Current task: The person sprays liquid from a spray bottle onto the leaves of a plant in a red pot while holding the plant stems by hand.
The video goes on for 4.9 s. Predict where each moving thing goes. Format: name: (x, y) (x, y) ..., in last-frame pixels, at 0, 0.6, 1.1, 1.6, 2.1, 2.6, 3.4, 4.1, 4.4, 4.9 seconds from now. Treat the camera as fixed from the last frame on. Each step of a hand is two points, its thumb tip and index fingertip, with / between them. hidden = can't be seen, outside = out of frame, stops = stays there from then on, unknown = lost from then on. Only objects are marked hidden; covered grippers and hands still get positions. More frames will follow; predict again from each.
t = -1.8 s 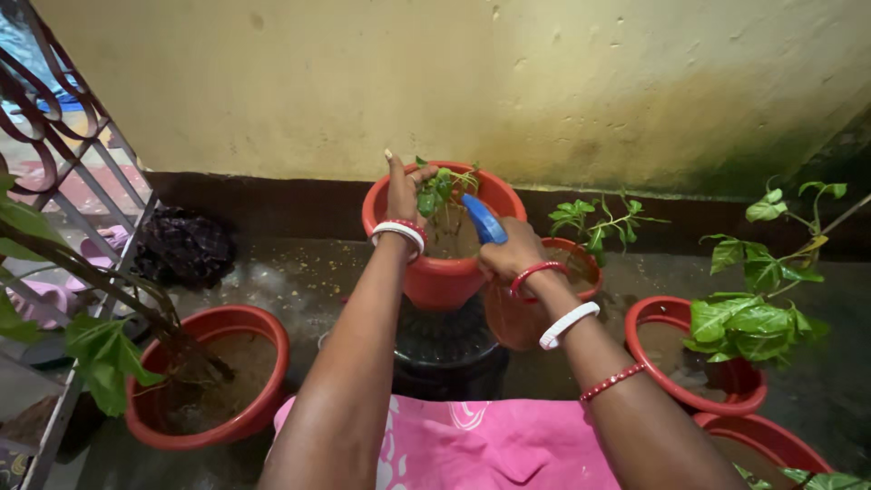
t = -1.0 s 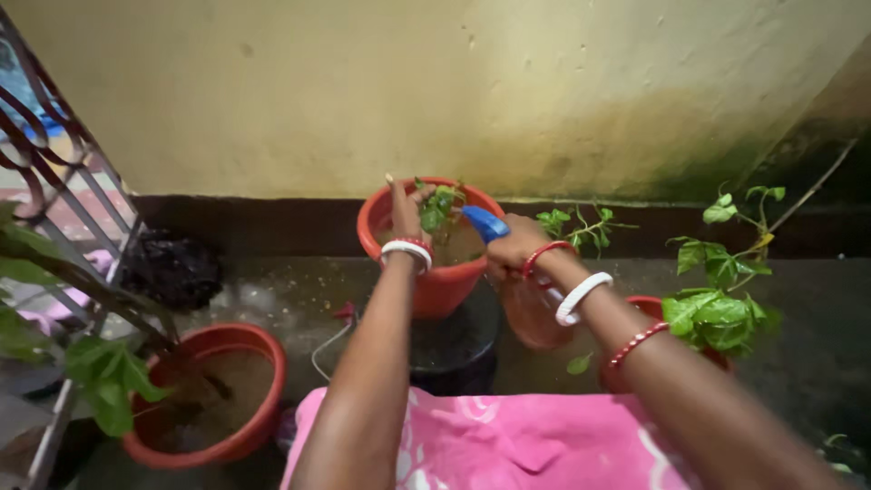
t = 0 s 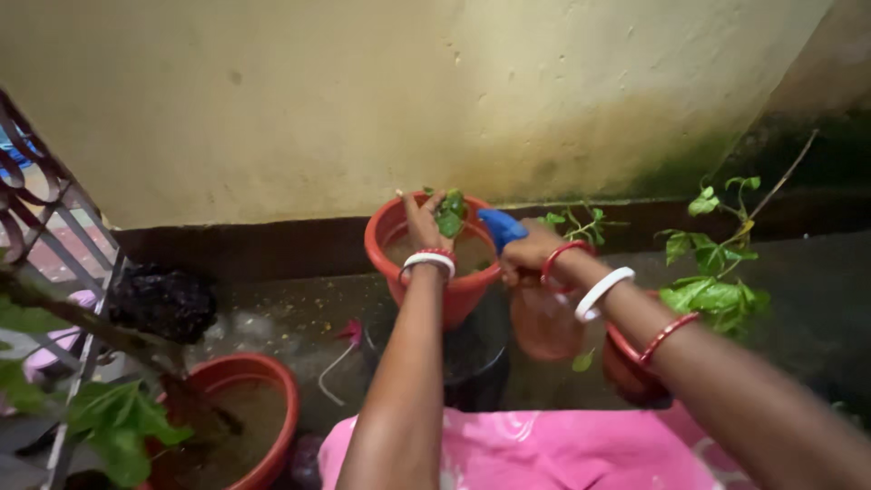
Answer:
left hand: (399, 198)/(445, 191) (395, 201)/(441, 194) (397, 202)/(437, 195) (389, 206)/(434, 201) (414, 201)/(434, 201) (436, 208)/(431, 208) (433, 216)/(423, 213) (435, 205)/(441, 213) (416, 209)/(429, 208) (444, 218)/(441, 207)

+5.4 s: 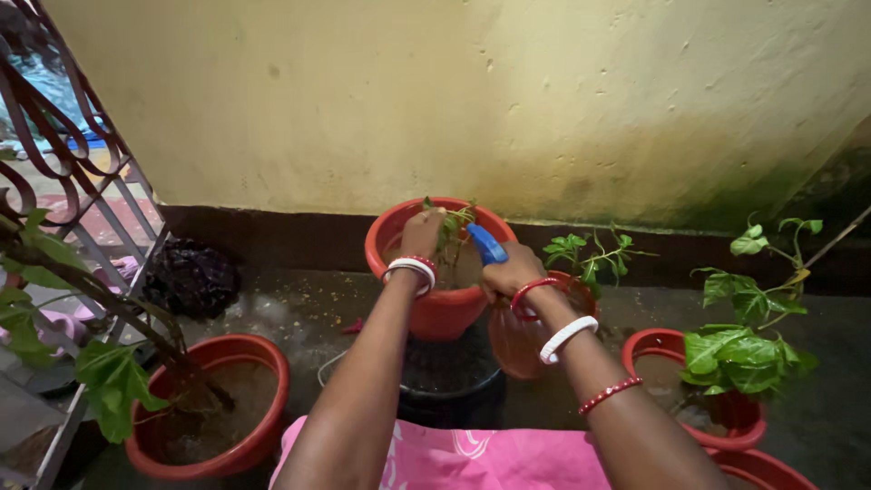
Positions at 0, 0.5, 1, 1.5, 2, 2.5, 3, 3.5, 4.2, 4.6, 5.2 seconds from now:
left hand: (440, 213)/(444, 214) (404, 196)/(422, 197) (394, 192)/(439, 203) (438, 209)/(436, 205) (435, 221)/(433, 207) (438, 223)/(443, 215) (414, 194)/(437, 207) (399, 192)/(427, 197) (396, 192)/(439, 203) stops

